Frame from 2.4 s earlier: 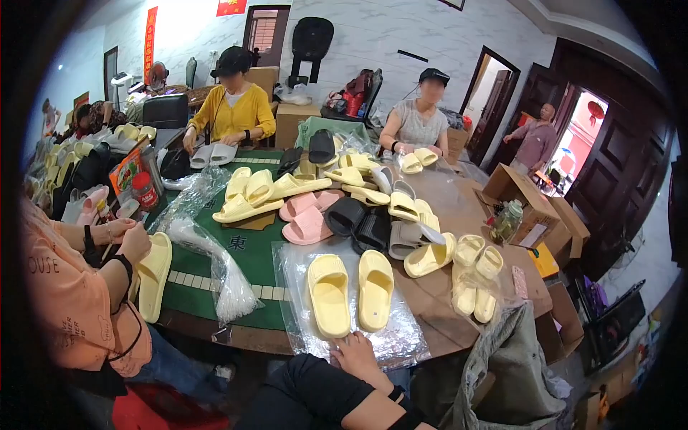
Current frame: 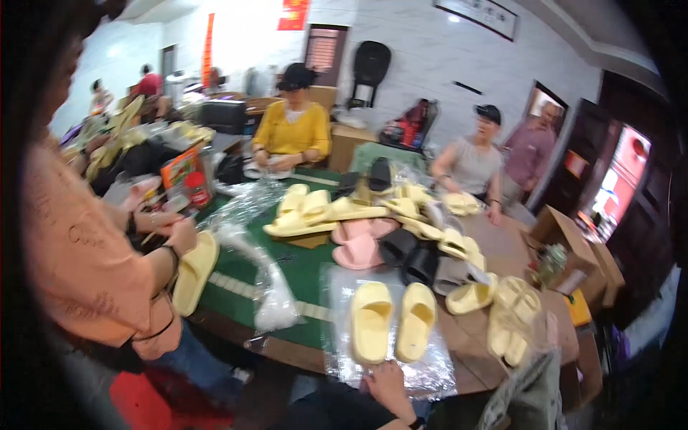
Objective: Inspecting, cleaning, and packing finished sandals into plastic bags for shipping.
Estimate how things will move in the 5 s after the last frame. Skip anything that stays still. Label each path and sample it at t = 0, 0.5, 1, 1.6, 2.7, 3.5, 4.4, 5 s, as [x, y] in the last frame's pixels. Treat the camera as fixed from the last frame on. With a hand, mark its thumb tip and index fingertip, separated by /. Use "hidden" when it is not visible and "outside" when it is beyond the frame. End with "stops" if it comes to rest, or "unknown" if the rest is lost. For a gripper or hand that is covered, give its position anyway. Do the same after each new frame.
pair of yellow sandals: [392, 321] [392, 321] [392, 321] [392, 321] [394, 320] [409, 413] [410, 407] [408, 378]
right hand: [365, 378]/[373, 369] [365, 377]/[370, 364] [365, 377]/[371, 364] [364, 377]/[371, 363] [379, 329]/[382, 317] [419, 429]/[411, 407] [417, 415]/[416, 411] [401, 396]/[409, 391]

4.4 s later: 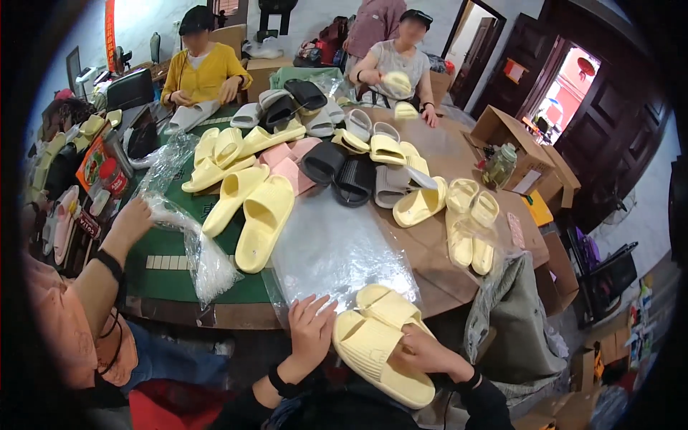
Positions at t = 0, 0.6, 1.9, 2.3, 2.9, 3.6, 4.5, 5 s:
pair of yellow sandals: [384, 342] [372, 309] [352, 286] [346, 260] [352, 261] [348, 257] [401, 245] [500, 178]
clear plastic bag: [339, 258] [343, 263] [345, 281] [346, 268] [345, 272] [348, 273] [410, 250] [492, 182]
left hand: [332, 316]/[336, 305] [351, 325]/[360, 314] [319, 331]/[300, 303] [318, 330]/[316, 305] [329, 338]/[328, 319] [322, 336]/[325, 348] [344, 340]/[343, 316] [334, 339]/[335, 316]
right hand: [394, 351]/[391, 345] [371, 333]/[377, 325] [347, 294]/[355, 292] [357, 267]/[355, 264] [327, 306]/[333, 283] [365, 310]/[380, 295] [462, 238]/[460, 240] [490, 193]/[490, 189]

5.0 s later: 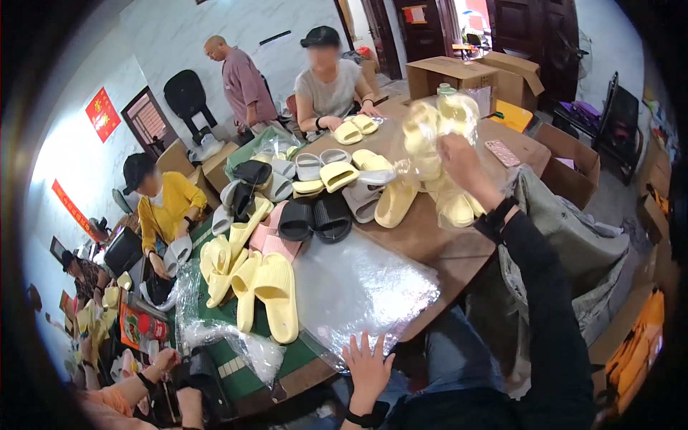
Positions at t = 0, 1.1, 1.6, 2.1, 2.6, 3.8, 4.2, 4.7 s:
pair of yellow sandals: [439, 129] [444, 162] stops
pair of yellow sandals: [267, 292] [269, 290] [278, 285] [280, 283] [367, 274] [338, 268] [344, 257] [353, 260]
clear plastic bag: [435, 138] [444, 172] stops
left hand: [393, 356]/[382, 336] [282, 303]/[260, 291] [277, 284]/[266, 266] [279, 284]/[271, 269] [343, 278]/[330, 260] [390, 348]/[375, 327] [387, 348]/[368, 328] [374, 344]/[364, 326]
right hand: [441, 148]/[440, 144] [391, 335]/[375, 325] [387, 331]/[376, 322] [387, 335]/[376, 324] [391, 334]/[373, 331] [346, 279]/[343, 273] [350, 262]/[345, 253] [345, 273]/[339, 258]

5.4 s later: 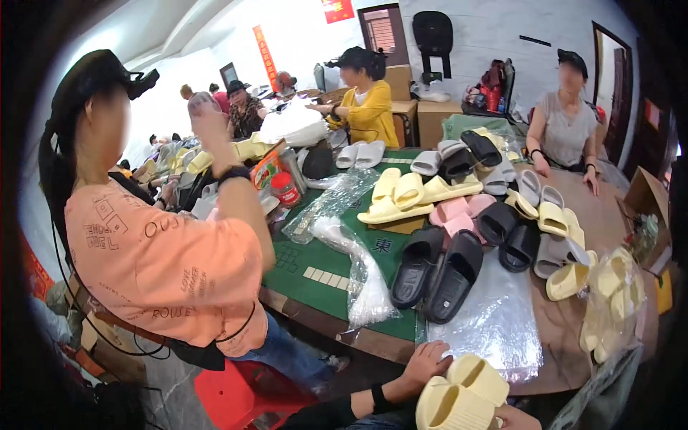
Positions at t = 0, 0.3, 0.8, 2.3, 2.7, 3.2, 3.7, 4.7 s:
pair of yellow sandals: [462, 400] [444, 413] [453, 407] [497, 344] [499, 325] [497, 323] [501, 324] [508, 327]
clear plastic bag: [486, 317] [486, 317] [486, 317] [483, 347] [493, 338] [489, 337] [490, 342] [502, 341]
left hand: [447, 365]/[449, 354] [440, 366]/[447, 355] [446, 358]/[449, 351] [468, 387]/[480, 381] [467, 419]/[476, 415] [466, 420]/[472, 414] [456, 394]/[473, 376] [456, 381]/[460, 360]
right hand: outside/[474, 416] outside/[456, 425] outside/[455, 414] [484, 358]/[495, 348] [485, 325]/[497, 317] [482, 364]/[496, 336] [497, 416]/[513, 399] [502, 374]/[508, 358]

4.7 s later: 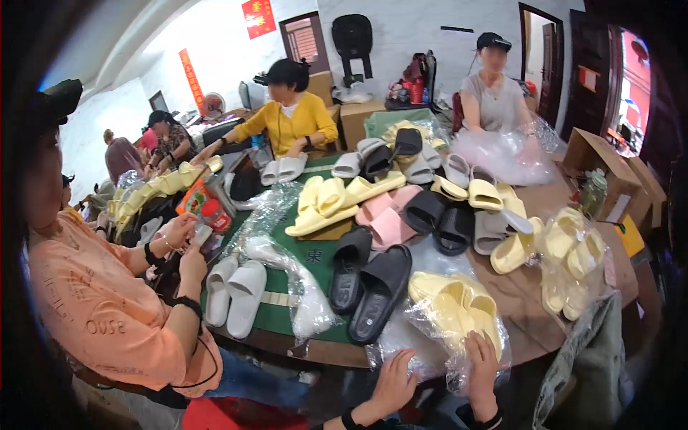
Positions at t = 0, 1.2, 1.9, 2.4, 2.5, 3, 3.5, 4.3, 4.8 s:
pair of yellow sandals: [457, 312] [496, 234] [561, 231] stops
pair of black sandals: [369, 284] [369, 284] [369, 284] [374, 284] [374, 287] [379, 285] [434, 293] [444, 298] [432, 292]
clear plastic bag: [459, 325] [505, 248] [558, 240] stops
left hand: [418, 374]/[416, 353] [412, 375]/[414, 358] [422, 375]/[422, 357] [372, 305]/[370, 291] [379, 301]/[379, 282] [380, 287]/[371, 278] [428, 306]/[412, 292] [417, 367]/[417, 350] [424, 367]/[425, 350]
right hand: [464, 358]/[465, 342] [528, 307]/[541, 296] [543, 271]/[546, 255] [425, 372]/[414, 358] [426, 376]/[412, 358] [410, 374]/[406, 361] [402, 376]/[399, 360] [431, 344]/[436, 332] [429, 295]/[434, 291]

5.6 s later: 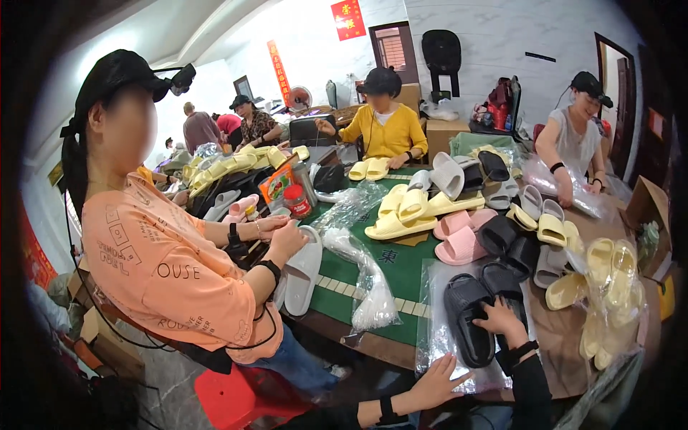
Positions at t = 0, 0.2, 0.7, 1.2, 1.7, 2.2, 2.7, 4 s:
pair of black sandals: [485, 312] [485, 315] [485, 376] [445, 404] [462, 400] [487, 382] [479, 343] [471, 325]
clear plastic bag: [473, 328] [473, 328] [473, 328] [473, 328] [473, 328] [488, 323] [483, 328] [475, 333]
left hand: [461, 393]/[474, 370] [458, 392]/[471, 371] [448, 379]/[455, 361] [439, 372]/[451, 359] [439, 360]/[451, 344] [455, 373]/[473, 358] [456, 387]/[474, 376] [434, 399]/[433, 396]
right hand: [476, 320]/[484, 303] [477, 322]/[486, 308] [494, 416]/[495, 392] outside/[458, 423] [469, 429]/[478, 421] [470, 402]/[481, 391] [466, 364]/[476, 351] [444, 359]/[460, 339]

